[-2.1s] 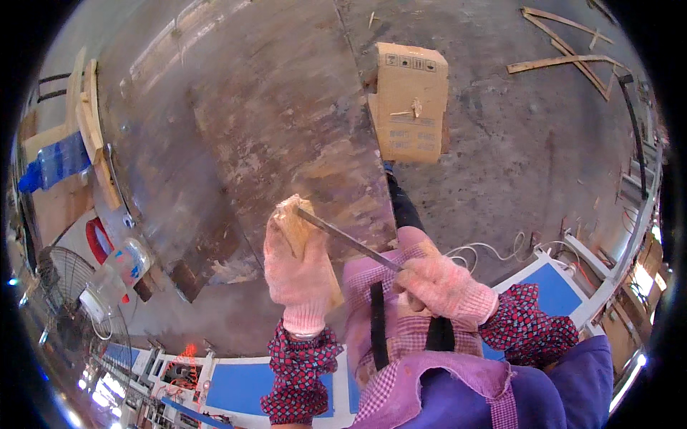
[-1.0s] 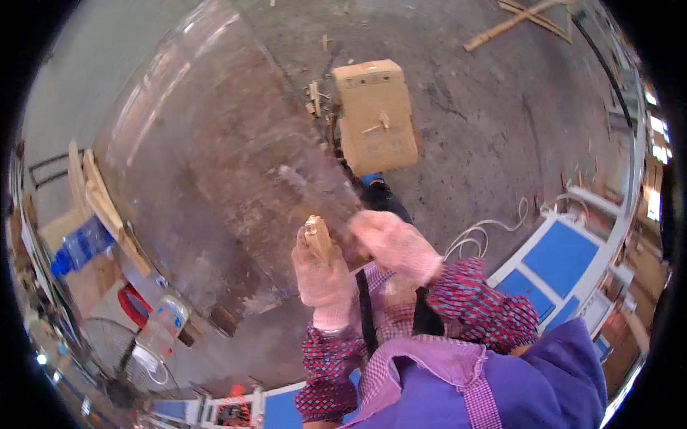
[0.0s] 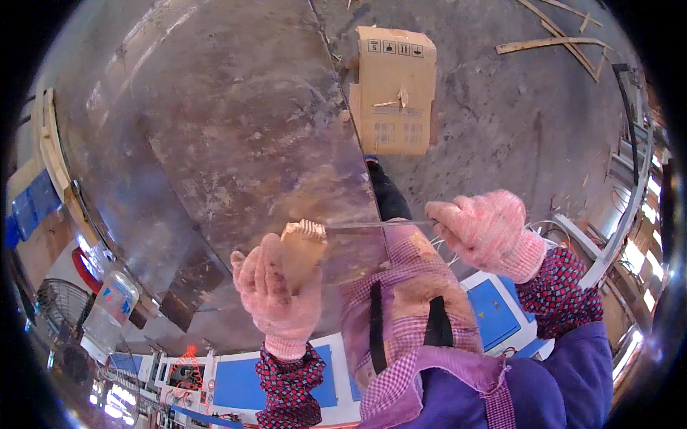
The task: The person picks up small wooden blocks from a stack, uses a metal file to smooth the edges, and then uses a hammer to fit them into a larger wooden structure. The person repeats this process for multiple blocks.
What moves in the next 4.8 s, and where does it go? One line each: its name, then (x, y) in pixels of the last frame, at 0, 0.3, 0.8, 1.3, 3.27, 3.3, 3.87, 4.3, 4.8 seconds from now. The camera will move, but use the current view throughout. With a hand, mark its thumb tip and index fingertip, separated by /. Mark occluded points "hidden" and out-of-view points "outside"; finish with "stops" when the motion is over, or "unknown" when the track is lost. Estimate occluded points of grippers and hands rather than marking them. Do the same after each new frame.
short wooden block with finger-jointed end: (301, 253) (306, 266) (310, 265) (310, 262) (308, 256) (313, 251) (311, 254) (312, 260) (318, 258)
long thin metal file blade: (413, 223) (414, 214) (412, 205) (415, 195) (446, 98) (442, 110) (417, 195) (419, 195) (412, 198)
left hand: (309, 268)/(276, 238) (312, 276)/(284, 248) (312, 276)/(289, 249) (309, 276)/(289, 246) (261, 235)/(220, 225) (261, 231)/(221, 222) (330, 258)/(296, 226) (325, 262)/(301, 231) (330, 262)/(306, 228)
right hand: (443, 230)/(441, 214) (449, 215)/(444, 200) (451, 201)/(454, 186) (455, 186)/(460, 175) (416, 178)/(413, 171) (413, 186)/(409, 178) (456, 193)/(457, 187) (462, 190)/(460, 183) (462, 190)/(462, 181)

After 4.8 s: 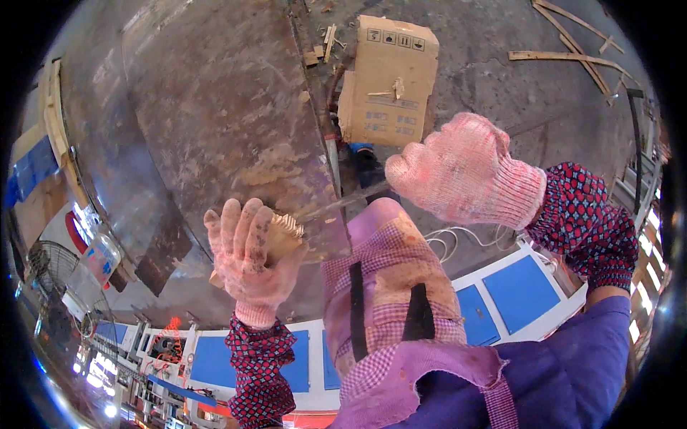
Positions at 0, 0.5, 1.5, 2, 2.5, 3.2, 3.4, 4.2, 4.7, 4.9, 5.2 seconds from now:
short wooden block with finger-jointed end: (281, 238) (284, 230) (279, 237) (281, 237) (283, 236) (291, 230) (298, 233) (281, 228) (281, 232) (280, 234) (285, 231)
long thin metal file blade: (379, 188) (361, 194) (387, 180) (383, 179) (387, 182) (359, 189) (362, 189) (367, 190) (353, 196) stops
left hand: (295, 244)/(269, 206) (295, 234)/(270, 196) (296, 241)/(265, 204) (294, 242)/(269, 206) (298, 241)/(270, 205) (301, 238)/(280, 200) (305, 241)/(285, 202) (293, 234)/(271, 198) (292, 235)/(271, 202) (294, 236)/(270, 202) (294, 236)/(275, 201)
right hand: (433, 184)/(435, 175) (385, 173)/(388, 167) (438, 176)/(438, 169) (435, 172)/(436, 164) (445, 172)/(441, 165) (429, 175)/(426, 168) (418, 177)/(415, 168) (395, 204)/(390, 198) (382, 201)/(404, 192) (379, 198)/(404, 189) (383, 201)/(405, 181)

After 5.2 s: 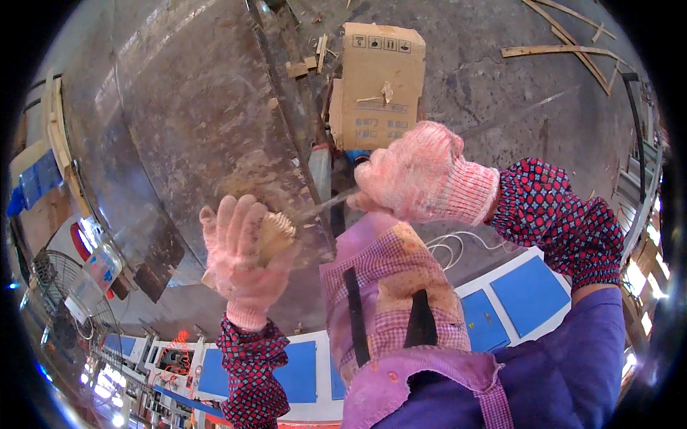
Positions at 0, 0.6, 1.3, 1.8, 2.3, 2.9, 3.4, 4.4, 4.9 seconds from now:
short wooden block with finger-jointed end: (273, 238) (278, 243) (270, 243) (274, 243) (277, 240) (216, 280) (271, 240) (218, 341) (209, 332)
long thin metal file blade: (341, 197) (344, 205) (339, 201) (340, 204) (343, 203) (413, 141) (368, 203) (307, 173) (196, 139)
left hand: (284, 243)/(261, 208) (291, 248)/(266, 211) (278, 249)/(259, 215) (284, 245)/(265, 221) (243, 199)/(200, 187) (236, 203)/(194, 190) (287, 244)/(249, 205) (251, 363)/(194, 313) (182, 337)/(177, 298)
right hand: (368, 204)/(391, 183) (389, 198)/(403, 187) (369, 210)/(397, 185) (378, 206)/(394, 189) (374, 213)/(397, 189) (358, 213)/(367, 200) (379, 212)/(396, 206) (333, 193)/(334, 189) (194, 202)/(179, 201)

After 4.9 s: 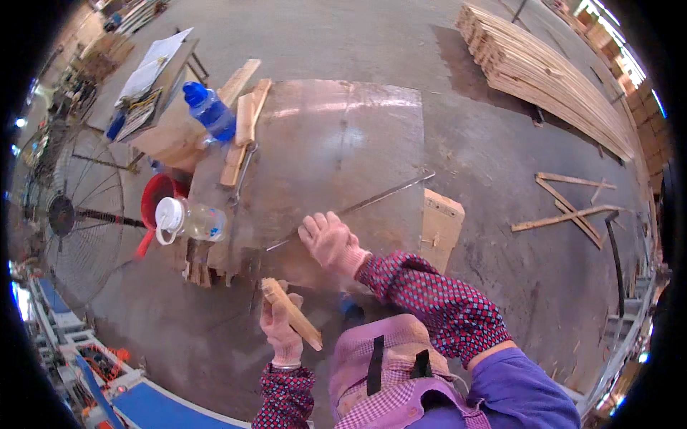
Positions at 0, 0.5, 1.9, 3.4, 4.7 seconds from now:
short wooden block with finger-jointed end: (292, 314) (372, 318) (362, 279) (354, 306) hidden
long thin metal file blade: (360, 205) (339, 206) hidden hidden hidden
wooden-handled hammer: (373, 242) (373, 242) (373, 242) (373, 242) (408, 191)
left hand: (274, 303)/(275, 283) (359, 297)/(355, 292) (386, 278)/(344, 281) (364, 300)/(335, 305) (372, 257)/(349, 259)
right hand: (320, 239)/(312, 231) (443, 299)/(438, 289) (399, 214)/(394, 211) (397, 197)/(394, 198) (419, 192)/(419, 193)

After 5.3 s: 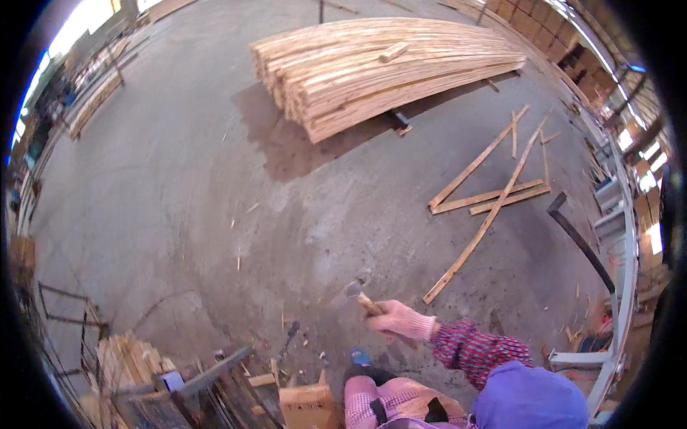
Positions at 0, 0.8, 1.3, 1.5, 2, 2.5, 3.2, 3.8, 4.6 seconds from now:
short wooden block with finger-jointed end: hidden (330, 142) (337, 118) (337, 116) (334, 128) (335, 130) (335, 129) (335, 127) (337, 123)
wooden-handled hammer: (372, 308) (351, 151) (340, 112) (338, 113) (331, 120) (328, 132) (327, 126) (331, 122) (358, 115)
left hand: (270, 371)/(265, 365) (331, 122)/(339, 133) (336, 135)/(332, 135) (331, 121)/(332, 125) (320, 134)/(320, 139) (322, 126)/(322, 130) (320, 129)/(320, 133) (318, 126)/(315, 128) (324, 126)/(321, 130)
right hand: (371, 320)/(373, 324) (336, 158)/(334, 165) (336, 121)/(337, 127) (336, 121)/(336, 125) (329, 125)/(329, 133) (324, 137)/(327, 141) (326, 132)/(327, 135) (330, 128)/(328, 132) (363, 117)/(365, 120)

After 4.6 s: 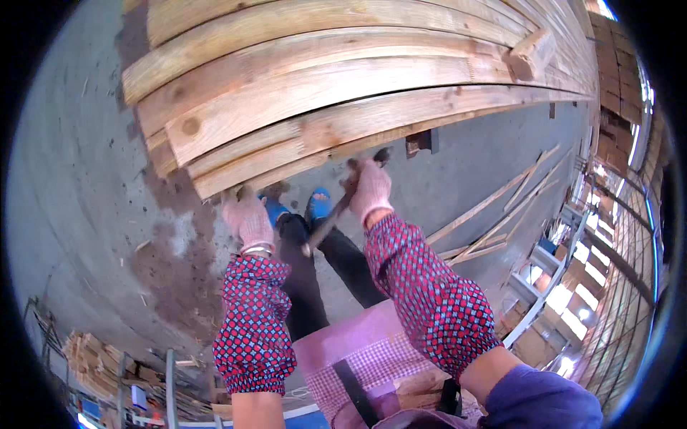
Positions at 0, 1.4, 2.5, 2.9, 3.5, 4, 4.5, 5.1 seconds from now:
short wooden block with finger-jointed end: (286, 172) (286, 172) (283, 157) (294, 126) (297, 135) (292, 130) (271, 150) (270, 146)
wooden-handled hammer: (341, 204) (343, 188) (210, 210) (178, 207) (215, 200) (210, 187) (187, 223) (129, 228)
left hand: (250, 186)/(243, 180) (243, 195)/(240, 184) (325, 158)/(317, 151) (345, 133)/(350, 135) (343, 142)/(348, 140) (342, 138)/(333, 140) (287, 133)/(267, 170) (291, 132)/(272, 165)
right hand: (355, 163)/(356, 166) (364, 140)/(359, 148) (229, 225)/(228, 213) (197, 198)/(194, 195) (228, 194)/(228, 187) (226, 179)/(225, 170) (203, 219)/(201, 207) (162, 214)/(157, 210)

